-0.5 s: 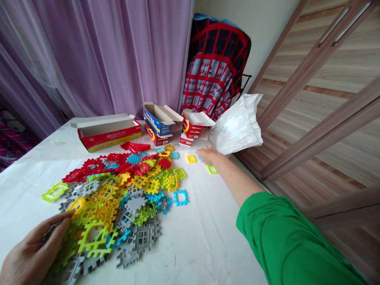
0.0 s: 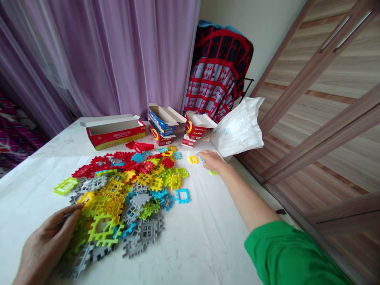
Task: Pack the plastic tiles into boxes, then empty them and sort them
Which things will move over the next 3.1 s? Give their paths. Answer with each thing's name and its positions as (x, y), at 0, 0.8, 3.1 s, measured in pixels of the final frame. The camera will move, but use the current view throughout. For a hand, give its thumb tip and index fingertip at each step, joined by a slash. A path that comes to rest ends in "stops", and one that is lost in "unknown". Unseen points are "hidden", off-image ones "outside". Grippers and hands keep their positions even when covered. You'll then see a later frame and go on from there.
lime green plastic tile: (174, 181) (196, 176) (214, 169)
right hand: (204, 164)/(195, 156) (204, 180)/(204, 175) (215, 172)/(223, 166)

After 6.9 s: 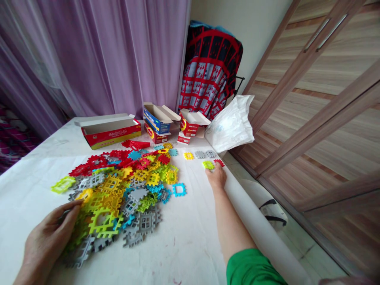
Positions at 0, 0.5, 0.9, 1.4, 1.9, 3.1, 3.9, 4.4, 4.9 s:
green square frame tile: hidden hidden hidden hidden hidden (171, 180) (193, 188) (200, 186) (204, 183)
left hand: (77, 208)/(80, 205) (75, 209)/(82, 205) (71, 208)/(68, 202) (67, 228)/(55, 221) (74, 227)/(67, 218) (63, 218)/(62, 205) (72, 216)/(70, 204) stops
right hand: (208, 169)/(215, 162) (212, 168)/(216, 163) (212, 178)/(211, 172) (212, 193)/(208, 185) (209, 199)/(204, 193) (173, 193)/(171, 189) (192, 194)/(196, 187) (211, 186)/(206, 180) (210, 188)/(200, 181)

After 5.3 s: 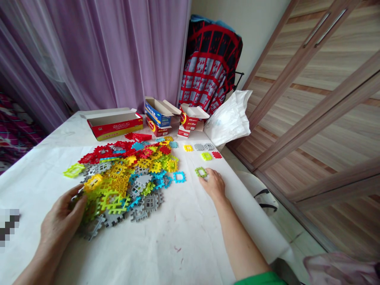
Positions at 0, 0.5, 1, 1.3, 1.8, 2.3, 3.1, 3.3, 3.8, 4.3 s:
green square frame tile: (202, 172) (196, 159) stops
green square frame tile: (148, 188) (148, 188) (148, 188) (148, 188) (148, 188) (148, 188) (178, 175) (182, 177) (182, 177) (195, 172)
right hand: (201, 178)/(205, 171) (195, 163)/(201, 157) (193, 161)/(198, 156) (193, 161)/(198, 156) (195, 165)/(193, 161) (157, 191)/(155, 188) (184, 171)/(183, 172) (191, 175)/(191, 178) (185, 184)/(185, 174) (204, 177)/(199, 165)

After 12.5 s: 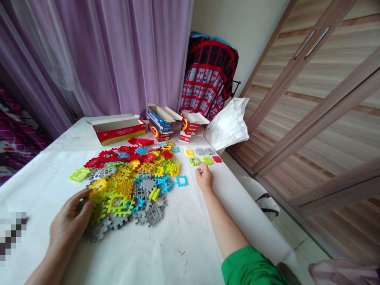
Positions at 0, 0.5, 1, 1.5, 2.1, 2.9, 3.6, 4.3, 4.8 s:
lime green open tile: (119, 204) (119, 204) (119, 204) (122, 209) (151, 197) (174, 198) (195, 169) (195, 160) (195, 161)
left hand: (92, 197)/(91, 191) (87, 200)/(90, 193) (82, 215)/(88, 203) (84, 213)/(89, 202) (85, 212)/(89, 202) (90, 194)/(88, 188) (92, 197)/(90, 191) unknown
right hand: (199, 170)/(199, 162) (180, 186)/(179, 176) (167, 196)/(162, 191) (129, 215)/(127, 215) (155, 187)/(153, 190) (175, 206)/(178, 198) (194, 173)/(201, 169) (195, 163)/(202, 157) (195, 163)/(202, 157)

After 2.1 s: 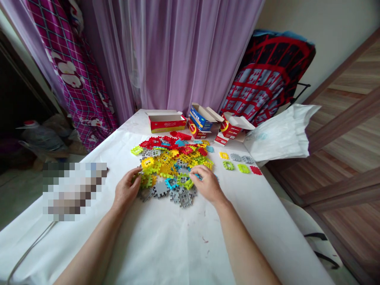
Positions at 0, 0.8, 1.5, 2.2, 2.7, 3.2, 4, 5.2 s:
lime green open tile: (186, 181) (204, 190) (230, 171) (230, 162) stops
yellow square frame tile: hidden hidden hidden hidden hidden hidden (211, 169) (219, 173)
left hand: (139, 176)/(141, 170) (143, 165)/(141, 160) (145, 167)/(142, 162) unknown
right hand: (191, 174)/(189, 176) (204, 197)/(208, 192) (227, 175)/(235, 173) (229, 165)/(238, 161) (229, 166)/(238, 161) (230, 164)/(236, 161) (216, 168)/(214, 164) (220, 180)/(223, 176)

